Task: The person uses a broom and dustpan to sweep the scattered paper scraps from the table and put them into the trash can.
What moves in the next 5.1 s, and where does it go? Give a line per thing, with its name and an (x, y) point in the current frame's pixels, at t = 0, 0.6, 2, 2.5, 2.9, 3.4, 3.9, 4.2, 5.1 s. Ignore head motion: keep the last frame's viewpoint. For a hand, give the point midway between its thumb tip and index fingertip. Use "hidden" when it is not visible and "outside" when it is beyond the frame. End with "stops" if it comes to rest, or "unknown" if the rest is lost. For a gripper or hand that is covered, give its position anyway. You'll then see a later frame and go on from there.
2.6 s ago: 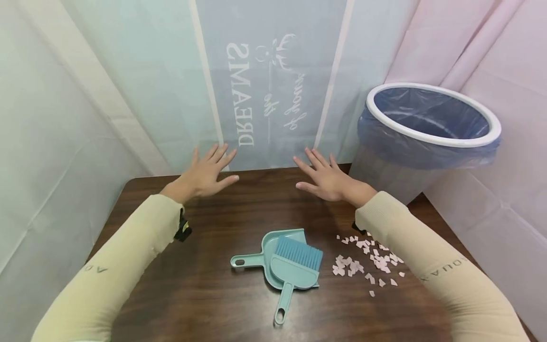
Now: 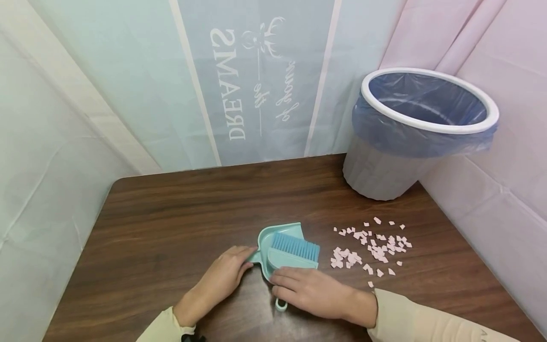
teal plastic dustpan: (269, 247) (283, 255) stops
teal hand brush: (293, 256) (298, 235) (339, 226) (342, 229) (347, 252) (340, 245) (352, 221) (362, 228) (342, 241)
pile of pink paper scraps: (346, 256) (346, 256) (346, 256) (346, 256) (346, 256) (346, 256) (346, 256) (346, 256) (328, 250)
right hand: (283, 296) (308, 240) (348, 223) (357, 222) (360, 234) (349, 226) (370, 202) (379, 211) (354, 223)

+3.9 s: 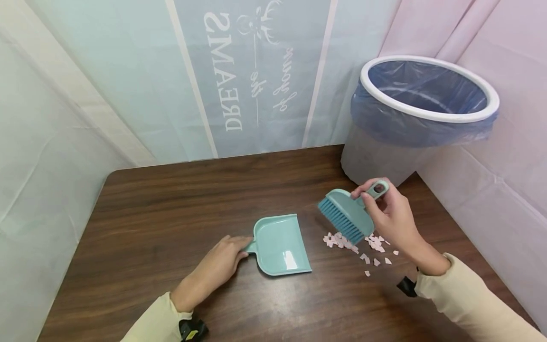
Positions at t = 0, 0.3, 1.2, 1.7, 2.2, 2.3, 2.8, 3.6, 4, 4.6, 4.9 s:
teal hand brush: (351, 212) (361, 219) (341, 231) (345, 220) (341, 228) (338, 227) (334, 219) (325, 227) (309, 236) (298, 235) (308, 227)
pile of pink paper scraps: (340, 241) (340, 241) (326, 242) (321, 241) (323, 241) (322, 241) (315, 241) (313, 241) (300, 239) (281, 242) (282, 242)
right hand: (368, 193) (378, 203) (353, 215) (359, 205) (352, 214) (349, 211) (348, 204) (331, 217) (317, 217) (310, 217) (322, 209)

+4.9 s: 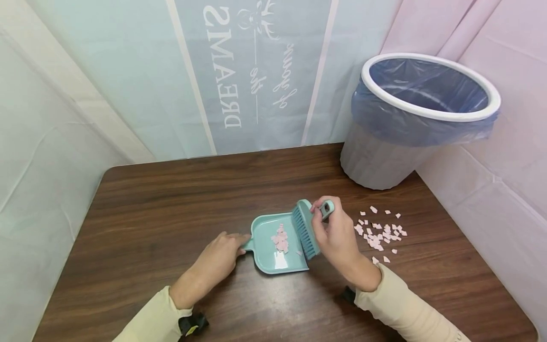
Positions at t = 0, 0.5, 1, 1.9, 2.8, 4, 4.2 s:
teal plastic dustpan: (275, 244) (275, 244) (275, 244) (275, 245) (276, 238) (276, 123) (290, 102)
teal hand brush: (308, 226) (310, 232) (300, 230) (359, 231) (385, 230) stops
pile of pink paper scraps: (280, 239) (280, 239) (280, 239) (280, 239) (282, 235) (287, 123) (299, 102)
left hand: (249, 246) (249, 246) (249, 247) (249, 247) (250, 240) (242, 117) (252, 93)
right hand: (322, 208) (322, 212) (315, 211) (381, 208) (411, 208) stops

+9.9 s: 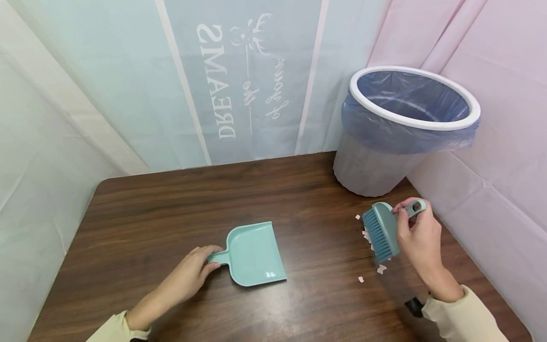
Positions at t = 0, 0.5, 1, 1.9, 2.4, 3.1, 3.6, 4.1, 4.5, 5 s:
teal hand brush: (384, 229) (401, 232) (393, 237) (364, 238) (379, 220) (362, 229) (370, 236) (374, 263) (362, 252) (353, 221)
pile of pink paper scraps: (368, 236) (368, 236) (373, 241) (346, 244) (346, 243) (345, 242) (344, 242) stops
right hand: (412, 208) (427, 213) (413, 217) (385, 216) (397, 197) (379, 206) (379, 219) (383, 240) (372, 234) (374, 216)

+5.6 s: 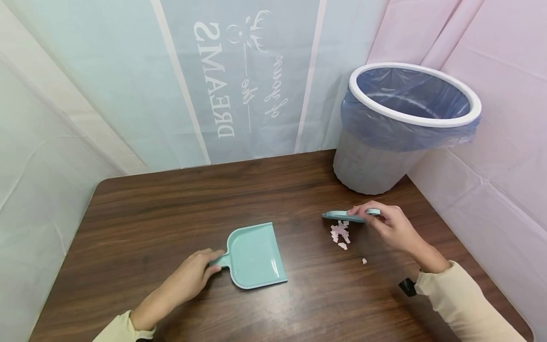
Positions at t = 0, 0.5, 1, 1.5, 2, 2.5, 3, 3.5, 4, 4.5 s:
teal hand brush: (347, 217) (369, 222) (370, 238) (354, 235) (338, 233) (316, 235) (295, 236) (280, 235) (273, 236) (280, 231)
pile of pink paper scraps: (340, 233) (343, 242) (343, 242) (341, 242) (330, 240) (309, 242) (291, 244) (275, 247) (263, 252) (264, 251)
right hand: (366, 218) (385, 210) (378, 222) (362, 216) (343, 215) (320, 216) (297, 218) (281, 219) (278, 219) (289, 212)

